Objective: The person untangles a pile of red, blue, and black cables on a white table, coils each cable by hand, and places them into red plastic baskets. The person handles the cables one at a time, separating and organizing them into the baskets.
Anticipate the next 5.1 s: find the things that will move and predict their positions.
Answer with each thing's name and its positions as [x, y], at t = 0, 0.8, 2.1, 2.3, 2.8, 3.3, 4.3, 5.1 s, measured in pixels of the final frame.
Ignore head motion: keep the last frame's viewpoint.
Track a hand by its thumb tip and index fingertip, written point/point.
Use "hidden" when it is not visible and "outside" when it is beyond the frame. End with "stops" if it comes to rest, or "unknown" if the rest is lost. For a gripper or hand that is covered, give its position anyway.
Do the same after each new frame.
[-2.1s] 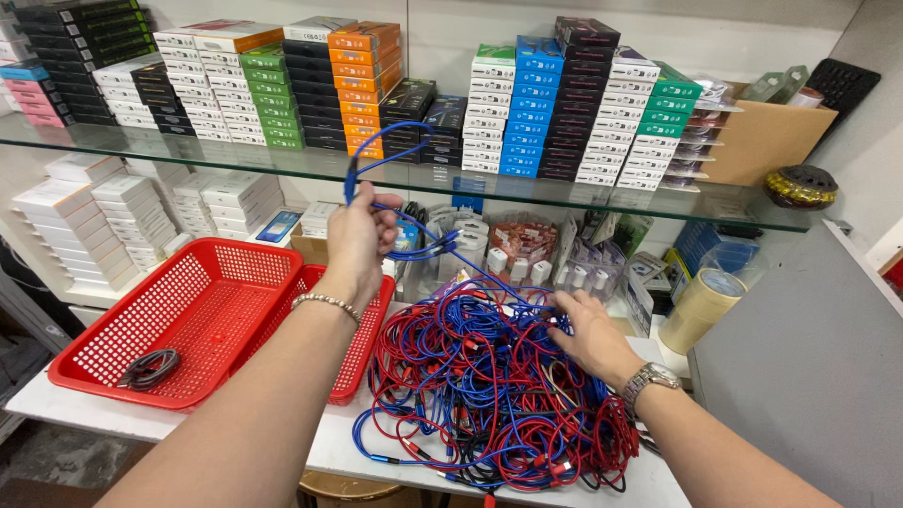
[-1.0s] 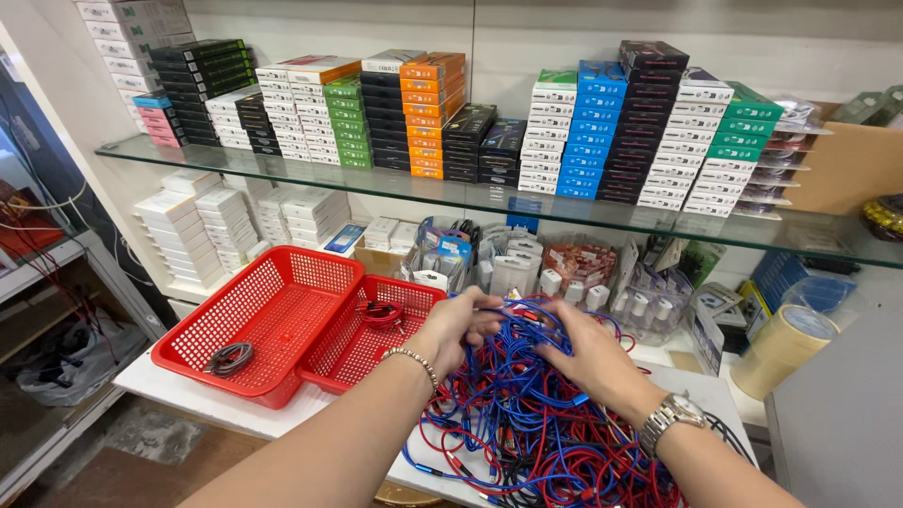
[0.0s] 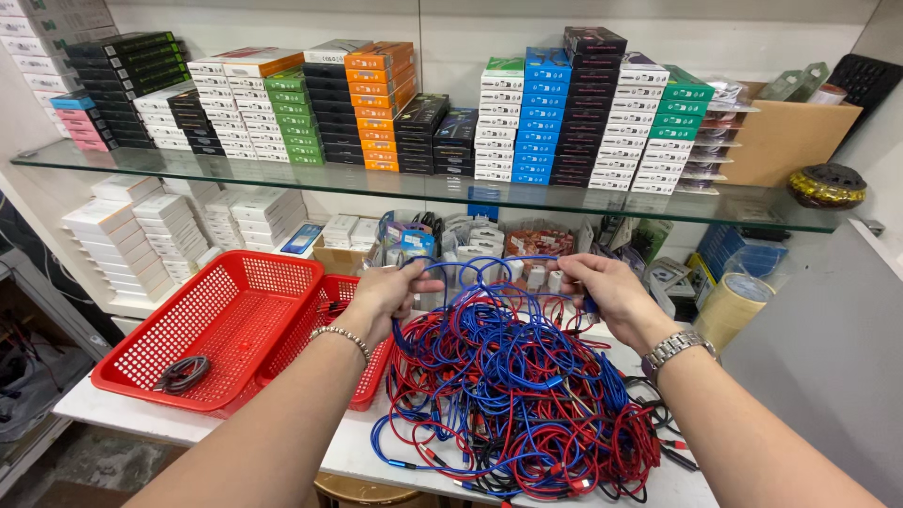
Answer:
blue charging cable: [477, 268] [467, 266] [376, 271] [419, 264] [398, 277] [412, 297] [397, 243] [416, 272]
left hand: [422, 262]/[428, 276] [361, 247]/[370, 265] [341, 223]/[350, 241] [399, 234]/[406, 253] [320, 262]/[330, 279] [376, 215]/[386, 234] [364, 184]/[386, 184] [401, 245]/[423, 273]
right hand: [564, 260]/[549, 270] [601, 262]/[587, 276] [481, 342]/[495, 338] [451, 270]/[452, 294] [613, 241]/[619, 237] [458, 416]/[474, 461] [494, 283]/[483, 296] [504, 241]/[494, 251]

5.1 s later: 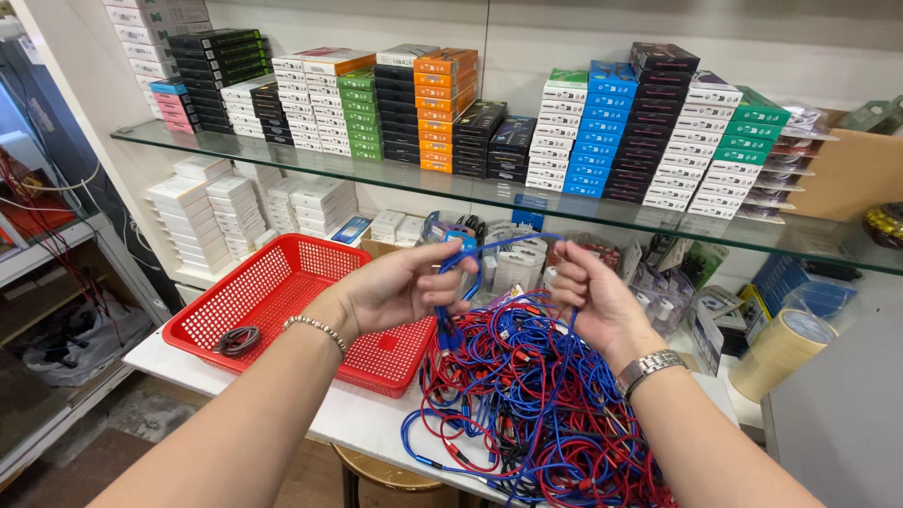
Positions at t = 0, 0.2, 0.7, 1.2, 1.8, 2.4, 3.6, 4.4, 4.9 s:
blue charging cable: [466, 268] [472, 265] [497, 304] [485, 285] [482, 270] [459, 250] [482, 282] [420, 273] [330, 258]
left hand: [456, 240]/[475, 269] [455, 215]/[483, 227] [505, 279]/[517, 315] [493, 280]/[483, 308] [512, 264]/[511, 290] [469, 213]/[485, 227] [469, 295]/[468, 304] [399, 278]/[407, 285] [311, 259]/[321, 261]
right hand: [555, 247]/[544, 256] [493, 322]/[480, 332] [549, 265]/[535, 273] [535, 291]/[520, 301] [504, 334]/[486, 350] [468, 347]/[450, 353] [514, 261]/[511, 258] [425, 298]/[409, 274] [362, 271]/[355, 268]

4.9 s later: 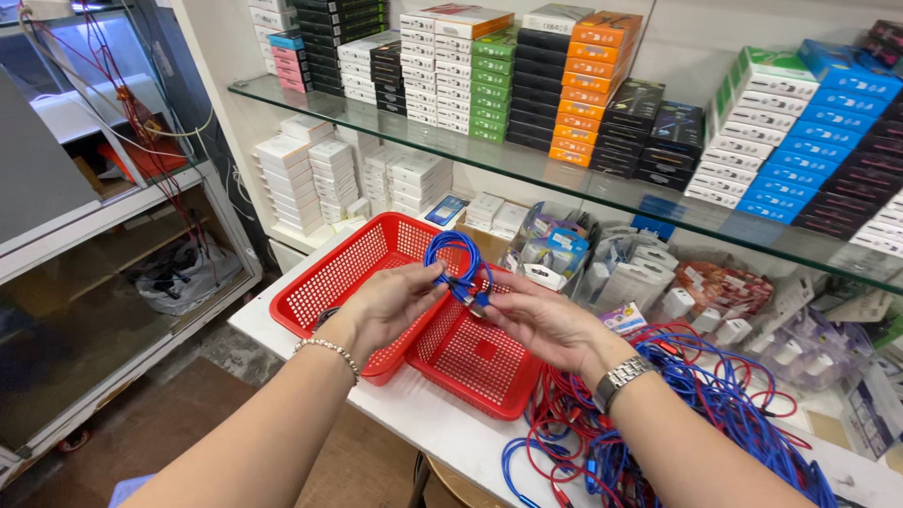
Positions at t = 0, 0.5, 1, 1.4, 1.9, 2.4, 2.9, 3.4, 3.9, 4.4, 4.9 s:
blue charging cable: [457, 267] [400, 263] [404, 267] [398, 268] [390, 271] stops
blue charging cable: hidden hidden hidden hidden hidden hidden [704, 394] [762, 372] [736, 379] [692, 382] [667, 346]
left hand: [437, 265]/[445, 268] [391, 265]/[393, 268] [391, 273]/[395, 269] [388, 277]/[390, 269] [399, 256]/[410, 256] [554, 295]/[565, 289] [688, 360]/[692, 359] [756, 322]/[764, 341] [608, 252]/[608, 252] [694, 338]/[692, 354] [667, 364]/[672, 375]
right hand: [495, 291]/[484, 283] [414, 266]/[413, 270] [410, 271]/[413, 272] [394, 269]/[394, 272] [410, 252]/[400, 255] [568, 297]/[555, 291] [750, 448]/[780, 447] [846, 364]/[838, 361] outside [880, 267]/[818, 257] [855, 310]/[827, 312]

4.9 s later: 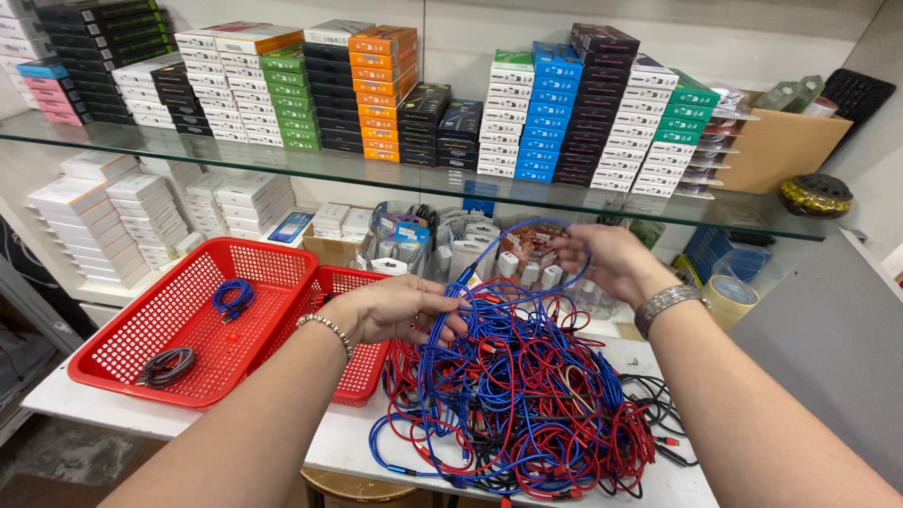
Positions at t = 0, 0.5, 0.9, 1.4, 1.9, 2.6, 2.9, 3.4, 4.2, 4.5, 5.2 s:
blue charging cable: [466, 289] [461, 302] [567, 267] [472, 262] [471, 285] [419, 257] [316, 242] [319, 264] [442, 286] [426, 267] [419, 272]
left hand: [457, 301]/[467, 309] [460, 319]/[467, 329] [434, 349]/[444, 342] [454, 261]/[469, 274] [478, 283]/[485, 289] [396, 215]/[411, 223] [344, 211]/[349, 224] [360, 246]/[372, 260] [436, 247]/[444, 257] [437, 227]/[456, 248] [417, 229]/[433, 256]
right hand: [577, 226]/[567, 233] [500, 216]/[490, 228] [605, 184]/[607, 182] [493, 245]/[489, 266] [520, 215]/[516, 209] [474, 297]/[455, 305] [528, 251]/[516, 271] [514, 279]/[508, 298] [524, 356]/[535, 386] [605, 407]/[598, 418] [576, 355]/[594, 356]

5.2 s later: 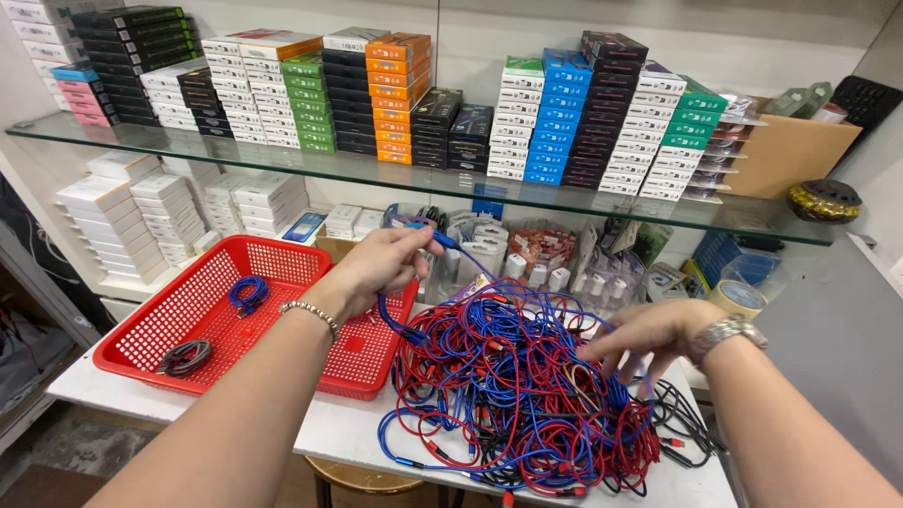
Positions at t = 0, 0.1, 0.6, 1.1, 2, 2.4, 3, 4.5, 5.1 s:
blue charging cable: [430, 268] [457, 273] [476, 255] [482, 288] [487, 287] [448, 250] [499, 238] [447, 246] [453, 291]
left hand: [430, 226]/[445, 253] [460, 243]/[472, 268] [443, 216]/[461, 225] [481, 269]/[491, 294] [483, 259]/[503, 298] [456, 217]/[467, 213] [476, 187]/[489, 205] [446, 204]/[465, 214] [470, 257]/[470, 282]
right hand: [583, 351]/[601, 353] [526, 320]/[532, 288] [559, 257]/[546, 265] [526, 251]/[513, 270] [576, 220]/[565, 225] [462, 349]/[440, 374] [534, 268]/[522, 278] [447, 324]/[433, 327] [481, 282]/[484, 283]

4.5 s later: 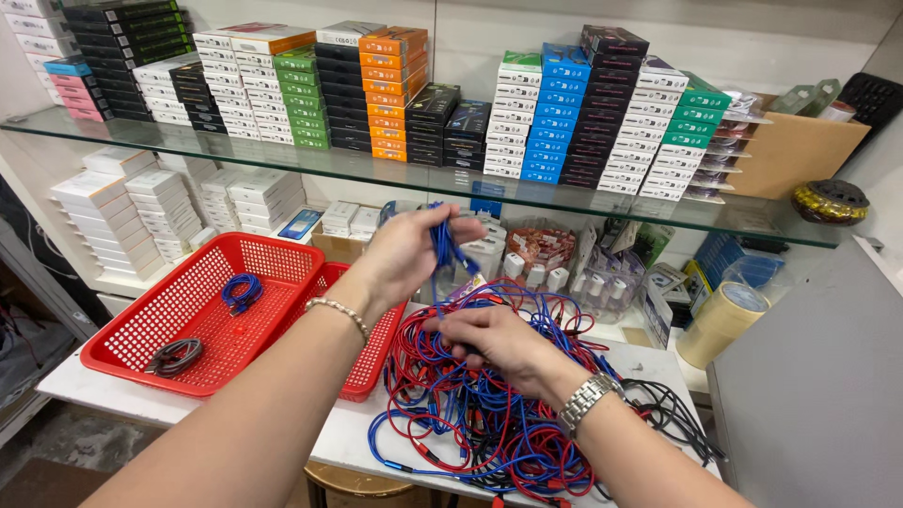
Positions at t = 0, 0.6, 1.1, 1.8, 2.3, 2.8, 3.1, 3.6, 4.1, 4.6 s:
blue charging cable: [446, 247] [451, 293] [487, 291] [495, 283] [440, 290] [309, 276] [266, 273] [281, 297] stops
left hand: [446, 204]/[466, 215] [470, 259]/[470, 284] [476, 286]/[466, 276] [480, 269]/[486, 258] [431, 268]/[433, 271] [283, 271]/[284, 272] [250, 272]/[252, 270] [271, 286]/[270, 282] [279, 260]/[280, 255] [392, 265]/[396, 263]
right hand: [445, 326]/[431, 328] [479, 285]/[483, 286] [502, 292]/[509, 278] [513, 268]/[482, 284] [467, 267]/[455, 279] [333, 263]/[328, 257] [287, 268]/[287, 263] [304, 293]/[304, 290] [288, 268]/[295, 262] [381, 278]/[394, 277]

